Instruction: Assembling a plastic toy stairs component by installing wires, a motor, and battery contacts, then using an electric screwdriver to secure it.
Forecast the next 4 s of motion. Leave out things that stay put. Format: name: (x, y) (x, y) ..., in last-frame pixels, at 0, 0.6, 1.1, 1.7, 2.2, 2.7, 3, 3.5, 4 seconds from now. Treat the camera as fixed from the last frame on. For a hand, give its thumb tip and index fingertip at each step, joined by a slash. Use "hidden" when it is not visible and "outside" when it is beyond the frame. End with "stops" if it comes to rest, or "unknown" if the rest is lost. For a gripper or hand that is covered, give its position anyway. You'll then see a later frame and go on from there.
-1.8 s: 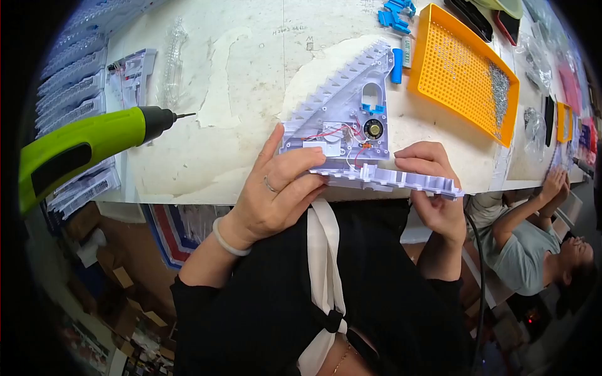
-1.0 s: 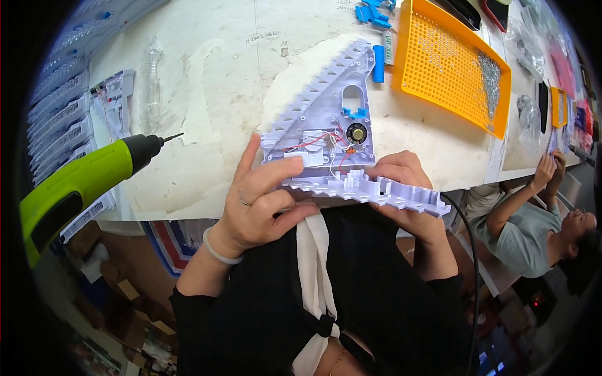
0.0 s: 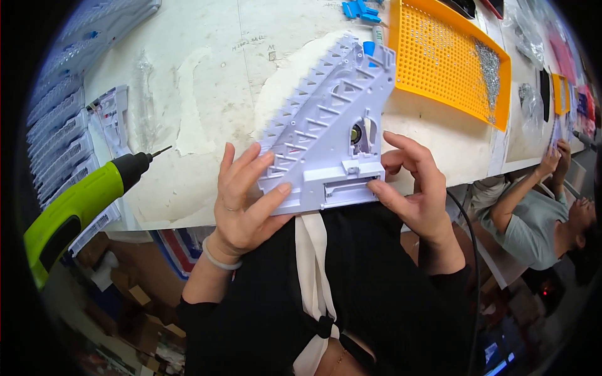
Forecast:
lavender stairs shell half with battery compartment: (329, 146) (319, 137) (318, 126) (317, 124) (317, 122) (316, 121) (314, 120) (313, 120) (310, 110)
left hand: (295, 206)/(288, 189) (292, 193)/(282, 175) (289, 184)/(280, 165) (278, 178)/(277, 160) (274, 176)/(274, 157) (277, 174)/(267, 159) (274, 173)/(264, 159) (276, 175)/(265, 161) (279, 170)/(269, 153)
right hand: (368, 185)/(384, 136) (367, 194)/(367, 146) (368, 181)/(368, 135) (371, 177)/(366, 126) (370, 179)/(367, 125) (371, 178)/(365, 123) (370, 178)/(364, 121) (369, 175)/(361, 122) (367, 162)/(361, 112)

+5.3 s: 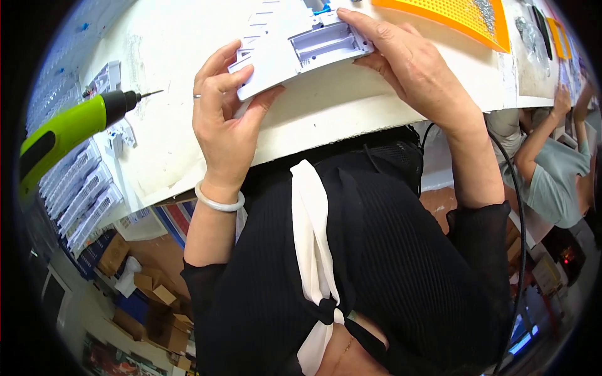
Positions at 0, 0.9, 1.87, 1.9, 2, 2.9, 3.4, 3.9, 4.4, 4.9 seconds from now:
lavender stairs shell half with battery compartment: (285, 28) (289, 60) (291, 60) (290, 60) (291, 59) (294, 64) (294, 62) (288, 59) stops
left hand: (273, 91)/(257, 73) (262, 128)/(242, 109) (279, 126)/(276, 86) (278, 126)/(276, 86) (288, 126)/(275, 83) (282, 127)/(280, 108) (278, 123)/(275, 104) (273, 124)/(270, 103) (271, 125)/(269, 110) (277, 124)/(270, 106)
right hand: (360, 58)/(333, 13) (352, 112)/(346, 60) (352, 110)/(345, 62) (352, 110)/(345, 62) (351, 109)/(345, 60) (363, 112)/(347, 67) (362, 112)/(353, 64) (354, 113)/(349, 64) (350, 111)/(345, 67) (348, 110)/(347, 69)

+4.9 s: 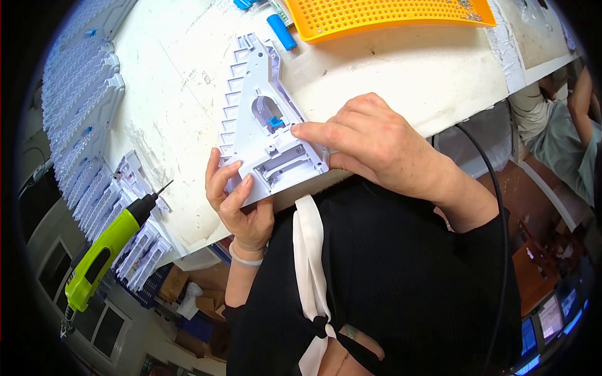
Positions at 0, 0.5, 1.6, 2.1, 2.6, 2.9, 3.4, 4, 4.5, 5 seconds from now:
lavender stairs shell half with battery compartment: (254, 132) (253, 131) (252, 134) (254, 133) (252, 133) (257, 149) (240, 170) (217, 188) (210, 210) (220, 159)
lavender stairs shell half with wires and speaker: hidden hidden hidden hidden hidden (280, 144) (235, 135) (220, 151) (221, 167) (238, 136)
left hand: (272, 181)/(252, 179) (269, 180)/(253, 178) (271, 180)/(267, 177) (282, 183)/(274, 172) (253, 134)/(236, 112) (272, 144)/(268, 115) (272, 178)/(244, 147) (223, 187)/(193, 154) (225, 198)/(195, 159) (210, 113)/(219, 96)
right hand: (325, 160)/(301, 131) (330, 158)/(298, 131) (342, 168)/(302, 134) (347, 164)/(317, 127) (339, 157)/(315, 124) (341, 177)/(314, 136) (243, 173)/(223, 128) (231, 215)/(185, 116) (288, 202)/(270, 150) (272, 142)/(278, 119)

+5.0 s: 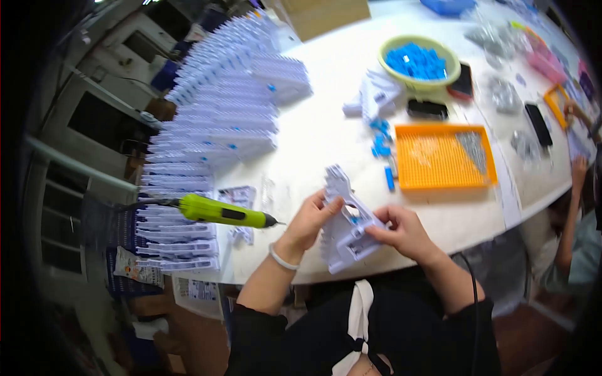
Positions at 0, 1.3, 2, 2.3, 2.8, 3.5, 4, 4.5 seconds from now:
lavender stairs shell half with battery compartment: (340, 224) (351, 218) (344, 218) (346, 213) stops
lavender stairs shell half with wires and speaker: (348, 221) (365, 238) hidden hidden hidden hidden hidden hidden
blue AA battery: (389, 179) (389, 179) (389, 179) (389, 179) (393, 182) (384, 205) (377, 224) (389, 214)
left hand: (343, 200)/(346, 195) (362, 188)/(366, 195) (333, 241)/(327, 218) (350, 252)/(355, 241) (351, 249)/(355, 239) (357, 247)/(352, 241) stops
right hand: (367, 231)/(370, 223) (373, 196)/(376, 200) (368, 217)/(372, 215) (363, 220)/(371, 223) (401, 185)/(395, 175) (388, 218)/(381, 199) (380, 220)/(374, 212) (393, 206)/(388, 197)

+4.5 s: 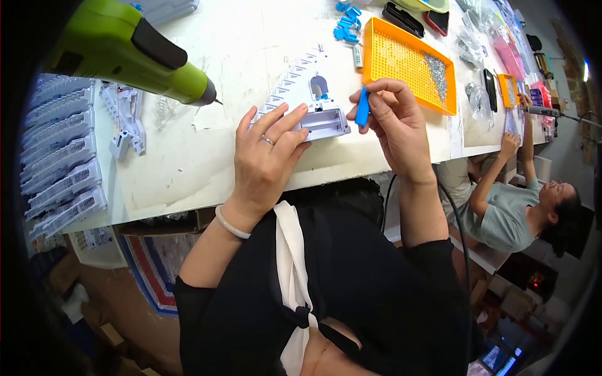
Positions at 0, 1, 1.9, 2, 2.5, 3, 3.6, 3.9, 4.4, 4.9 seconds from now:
blue AA battery: (363, 107) (323, 120) stops
white and green AA battery: (357, 56) (357, 56) (357, 56) (357, 56) (339, 78) (356, 102) (327, 128) (316, 132) stops
left hand: (303, 147)/(302, 137) (301, 149)/(303, 137) (296, 151)/(294, 141) (296, 151)/(294, 141) (294, 149)/(295, 140) (291, 151)/(299, 139) (295, 144)/(308, 119) (295, 145)/(307, 120) (297, 144)/(306, 125) (297, 146)/(306, 125)
right hand: (374, 99)/(365, 87) (330, 129)/(321, 117) (359, 91)/(343, 74) (363, 61)/(355, 41) (353, 82)/(346, 71) (360, 106)/(361, 80) (344, 133)/(349, 125) (336, 132)/(337, 125) stops

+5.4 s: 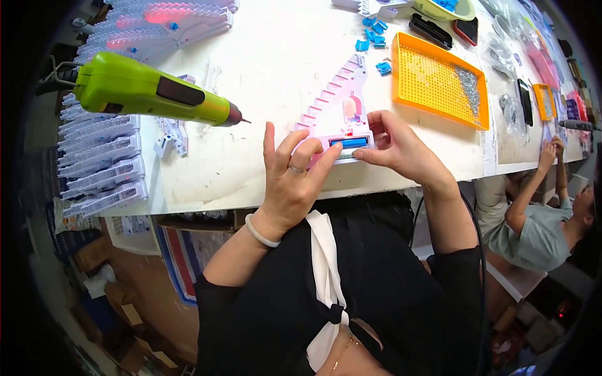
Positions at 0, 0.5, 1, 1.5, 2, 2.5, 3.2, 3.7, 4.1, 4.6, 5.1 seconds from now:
lavender stairs shell half with battery compartment: (334, 115) (342, 130) (343, 127) (332, 105) (339, 103) stops
blue AA battery: (350, 143) (353, 162) (352, 160) (348, 128) stops
white and green AA battery: (348, 154) (349, 170) (349, 167) (350, 140) (357, 139) stops
green electric screwdriver: (155, 92) (155, 92) (155, 92) (155, 92) (155, 92) (166, 79) (465, 22) outside (209, 51) stops
left hand: (323, 166)/(335, 149) (327, 176)/(339, 167) (327, 175)/(339, 164) (332, 153)/(338, 133) (337, 154)/(345, 135) (340, 160)/(337, 135) (354, 95)/(348, 78) (342, 111)/(348, 86) (326, 146)/(336, 120) (329, 143)/(335, 114) (331, 145)/(338, 112)
right hand: (354, 157)/(359, 127) (357, 170)/(366, 128) (356, 170)/(364, 128) (359, 133)/(369, 115) (295, 102)/(299, 42) (168, 122)/(173, 74) (442, 7)/outside (342, 2)/outside (362, 91)/(353, 78) (353, 110)/(342, 96) (365, 106)/(356, 90)

